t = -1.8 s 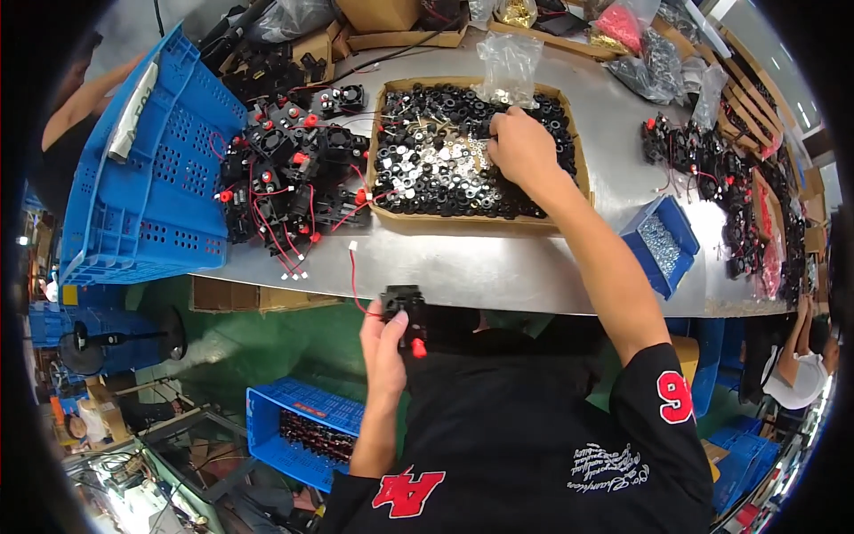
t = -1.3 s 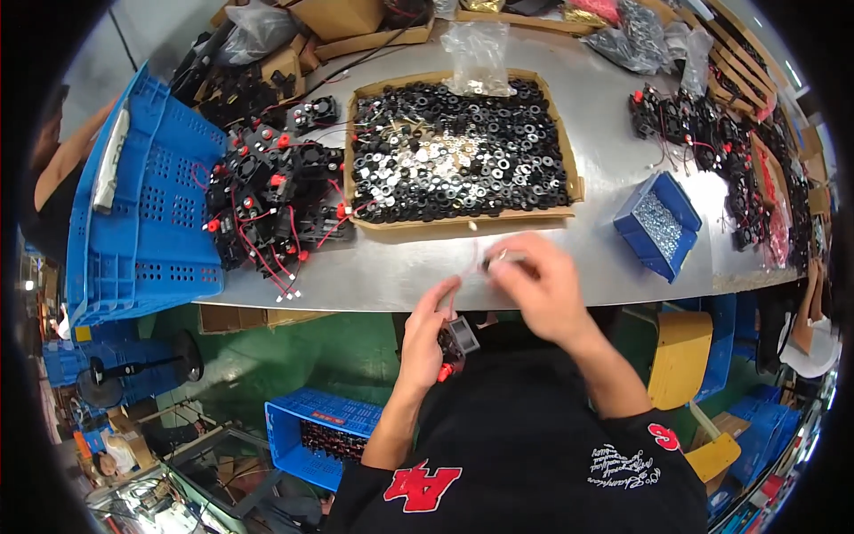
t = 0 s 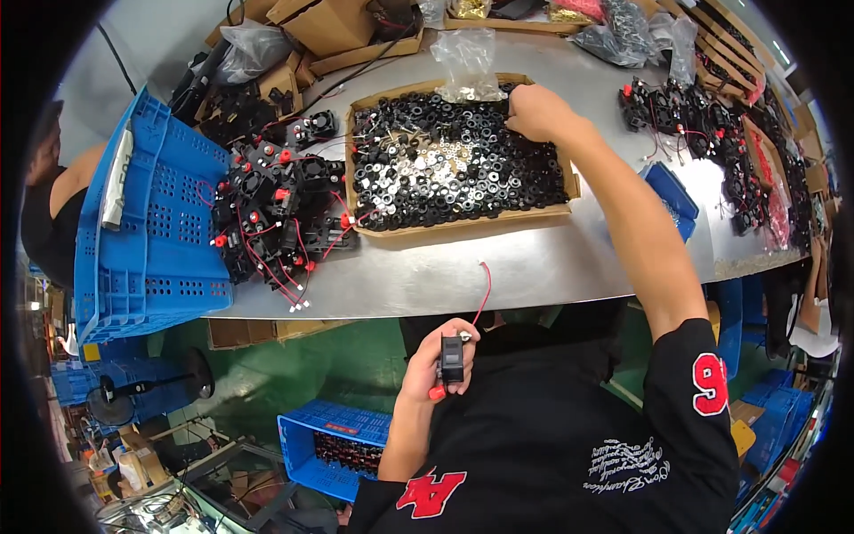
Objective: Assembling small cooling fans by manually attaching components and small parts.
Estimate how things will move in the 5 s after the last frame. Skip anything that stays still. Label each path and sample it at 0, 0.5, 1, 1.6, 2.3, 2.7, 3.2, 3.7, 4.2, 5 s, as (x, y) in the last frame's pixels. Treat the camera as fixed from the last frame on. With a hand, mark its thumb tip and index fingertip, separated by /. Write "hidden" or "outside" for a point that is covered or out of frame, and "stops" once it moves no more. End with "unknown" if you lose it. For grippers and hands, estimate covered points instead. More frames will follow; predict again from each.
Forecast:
black cooling fan assembly with red knob: (451, 362) (456, 362) (464, 358) (480, 341) (505, 341) (509, 325) (500, 293) (498, 291) stops
metal bolt with black wheel: (466, 336) (469, 333) (481, 329) (477, 301) (499, 290) (491, 283) (554, 283) (539, 296) (535, 299) (512, 295)
left hand: (447, 325)/(475, 334) (455, 324)/(479, 333) (459, 320)/(484, 328) (463, 308)/(480, 297) (488, 300)/(500, 300) (480, 290)/(496, 287) (488, 299)/(505, 275) (515, 311)/(494, 274) (517, 313)/(486, 270) (518, 305)/(473, 267)
right hand: (519, 120)/(524, 115) (511, 106)/(509, 103) (516, 125)/(517, 119) (525, 116)/(522, 107) (514, 280)/(504, 269) (501, 281)/(484, 277) (564, 286)/(547, 269) (542, 305)/(539, 285) (539, 308)/(546, 287) (530, 297)/(524, 289)

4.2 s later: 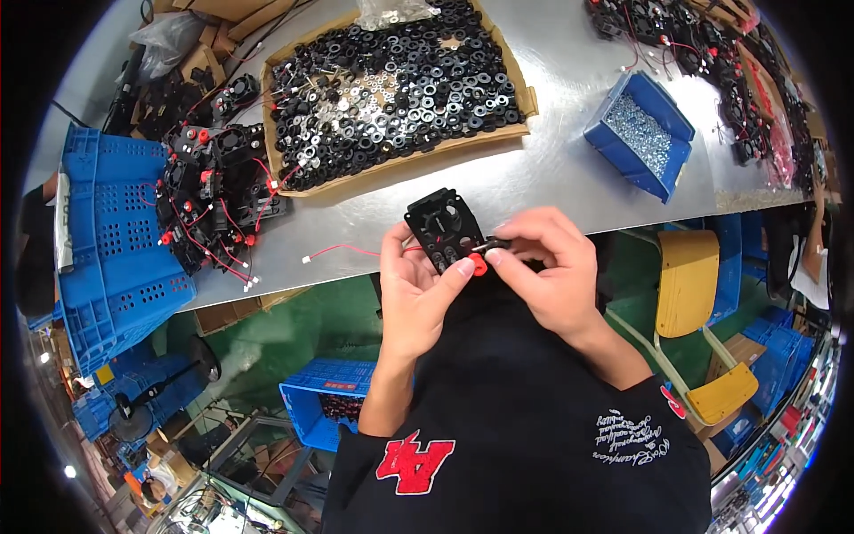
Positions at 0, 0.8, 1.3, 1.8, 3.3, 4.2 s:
black cooling fan assembly with red knob: (447, 234) (442, 233) (473, 269) (478, 287) (498, 262) (416, 246)
metal bolt with black wheel: (492, 246) (464, 242) hidden hidden hidden hidden
left hand: (472, 263)/(432, 215) (474, 252)/(416, 213) (430, 262)/(480, 242) (444, 266)/(478, 241) (513, 291)/(489, 238) (401, 235)/(402, 228)
right hand: (499, 255)/(504, 230) (485, 243)/(478, 233) (496, 293)/(458, 218) (494, 312)/(463, 270) (515, 255)/(498, 228) (460, 193)/(456, 183)

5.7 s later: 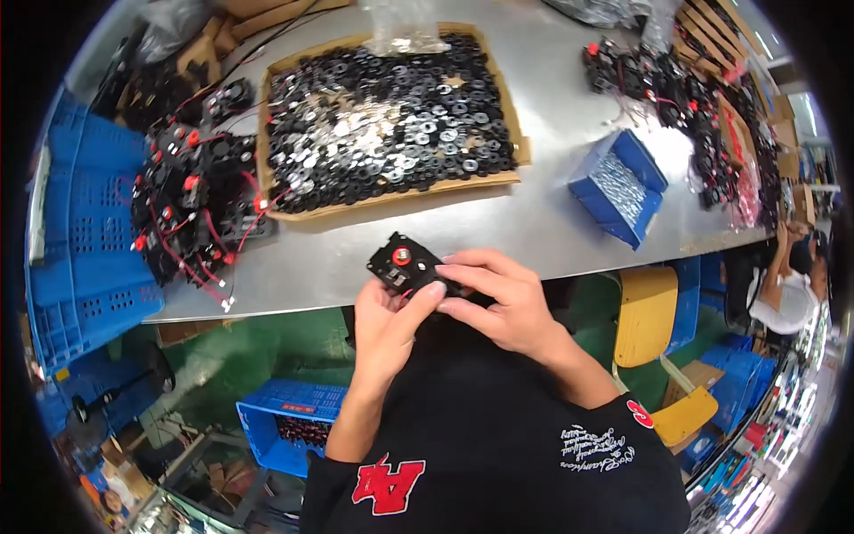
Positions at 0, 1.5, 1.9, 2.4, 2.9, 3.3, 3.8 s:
black cooling fan assembly with red knob: (418, 271) (391, 289) (390, 292) (390, 291) (407, 277) (422, 276) (436, 279)
left hand: (437, 288)/(427, 267) (413, 303)/(413, 283) (418, 309)/(413, 288) (418, 308)/(411, 288) (435, 296)/(420, 284) (453, 297)/(431, 282) (465, 301)/(441, 280)
right hand: (449, 307)/(444, 271) (377, 137)/(379, 133) (365, 129)/(365, 124) (379, 130)/(388, 124) (440, 272)/(433, 270) (452, 283)/(444, 270) (454, 282)/(443, 249)

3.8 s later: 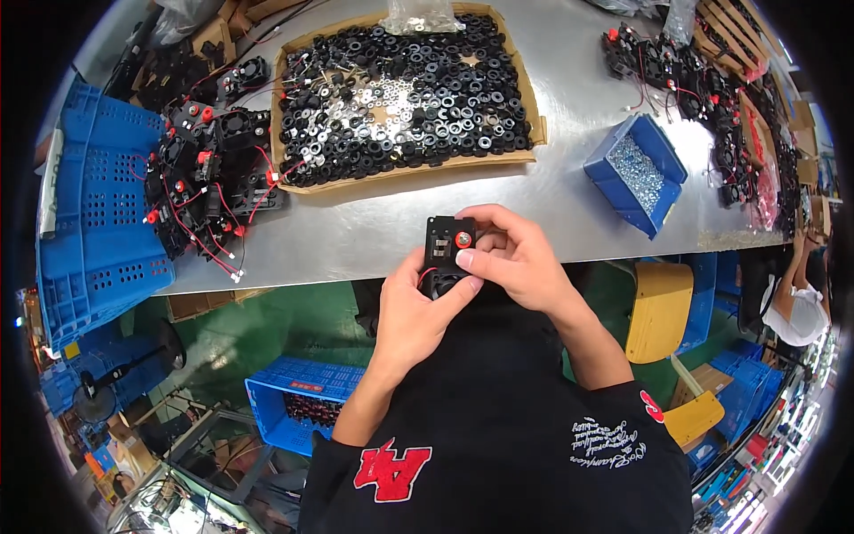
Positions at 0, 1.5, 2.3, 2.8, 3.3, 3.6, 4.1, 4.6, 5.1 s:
black cooling fan assembly with red knob: (450, 254) (413, 262) (444, 249) (452, 245) (453, 243) (452, 242) (451, 243) (446, 238) (445, 235)
left hand: (478, 278)/(455, 256) (435, 279)/(427, 258) (470, 274)/(440, 247) (472, 260)/(435, 224) (467, 255)/(435, 220) (464, 255)/(434, 220) (460, 256)/(433, 220) (460, 249)/(430, 216) (460, 241)/(427, 213)
right hand: (468, 258)/(459, 224) (414, 76)/(419, 67) (478, 256)/(470, 246) (481, 244)/(475, 232) (479, 244)/(471, 233) (479, 242)/(474, 234) (479, 242)/(478, 231) (470, 235)/(471, 236) (470, 227)/(467, 216)

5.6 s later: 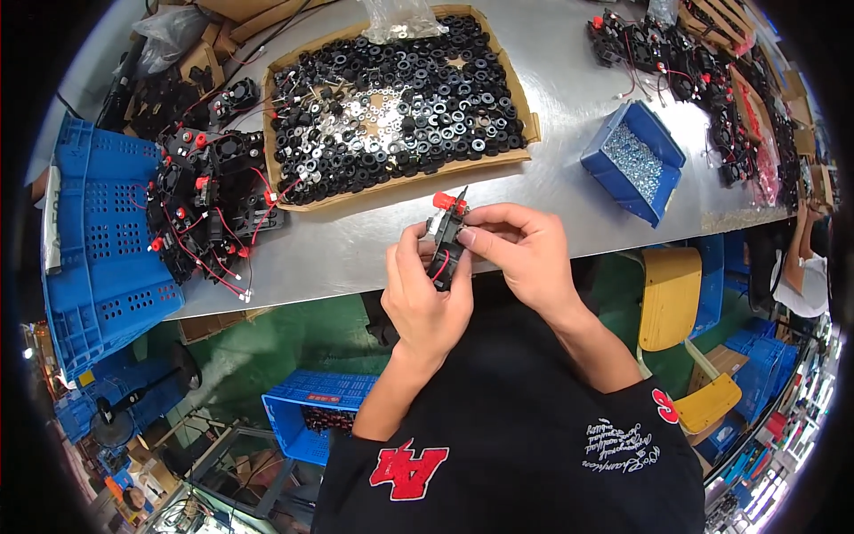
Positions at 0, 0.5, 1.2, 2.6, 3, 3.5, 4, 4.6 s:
black cooling fan assembly with red knob: (447, 242) (439, 236) (439, 240) (448, 235) (449, 235) (448, 233) (441, 249) (431, 254)
left hand: (464, 248)/(426, 222) (465, 249)/(426, 215) (458, 242)/(418, 218) (467, 239)/(426, 213) (464, 242)/(427, 216) (467, 240)/(427, 213) (412, 257)/(462, 245) (398, 265)/(460, 240)
right hand: (470, 235)/(466, 221) (467, 232)/(462, 222) (464, 228)/(464, 228) (490, 222)/(478, 219) (484, 237)/(474, 220) (489, 237)/(475, 225) (495, 245)/(484, 229) (514, 228)/(511, 220)

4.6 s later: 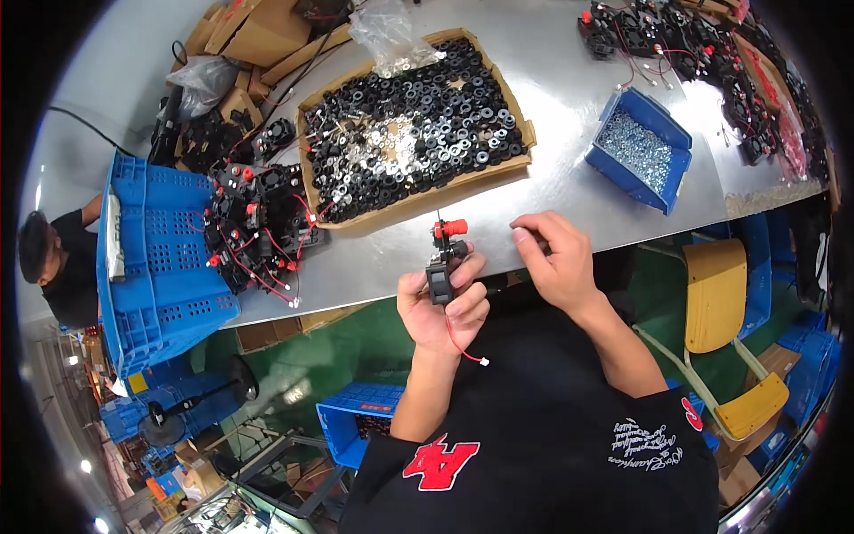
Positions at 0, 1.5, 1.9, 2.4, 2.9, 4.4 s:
black cooling fan assembly with red knob: hidden (612, 39) (598, 77) (405, 287) (428, 297) (459, 310)
left hand: (416, 270)/(470, 246) (491, 284)/(488, 278) (491, 265)/(470, 239) (438, 280)/(414, 263) (391, 278)/(428, 275) (442, 279)/(461, 278)
right hand: (525, 232)/(523, 225) (610, 42)/(622, 40) (660, 66)/(620, 96) (456, 290)/(463, 275) (426, 137)/(433, 124) (451, 79)/(448, 75)

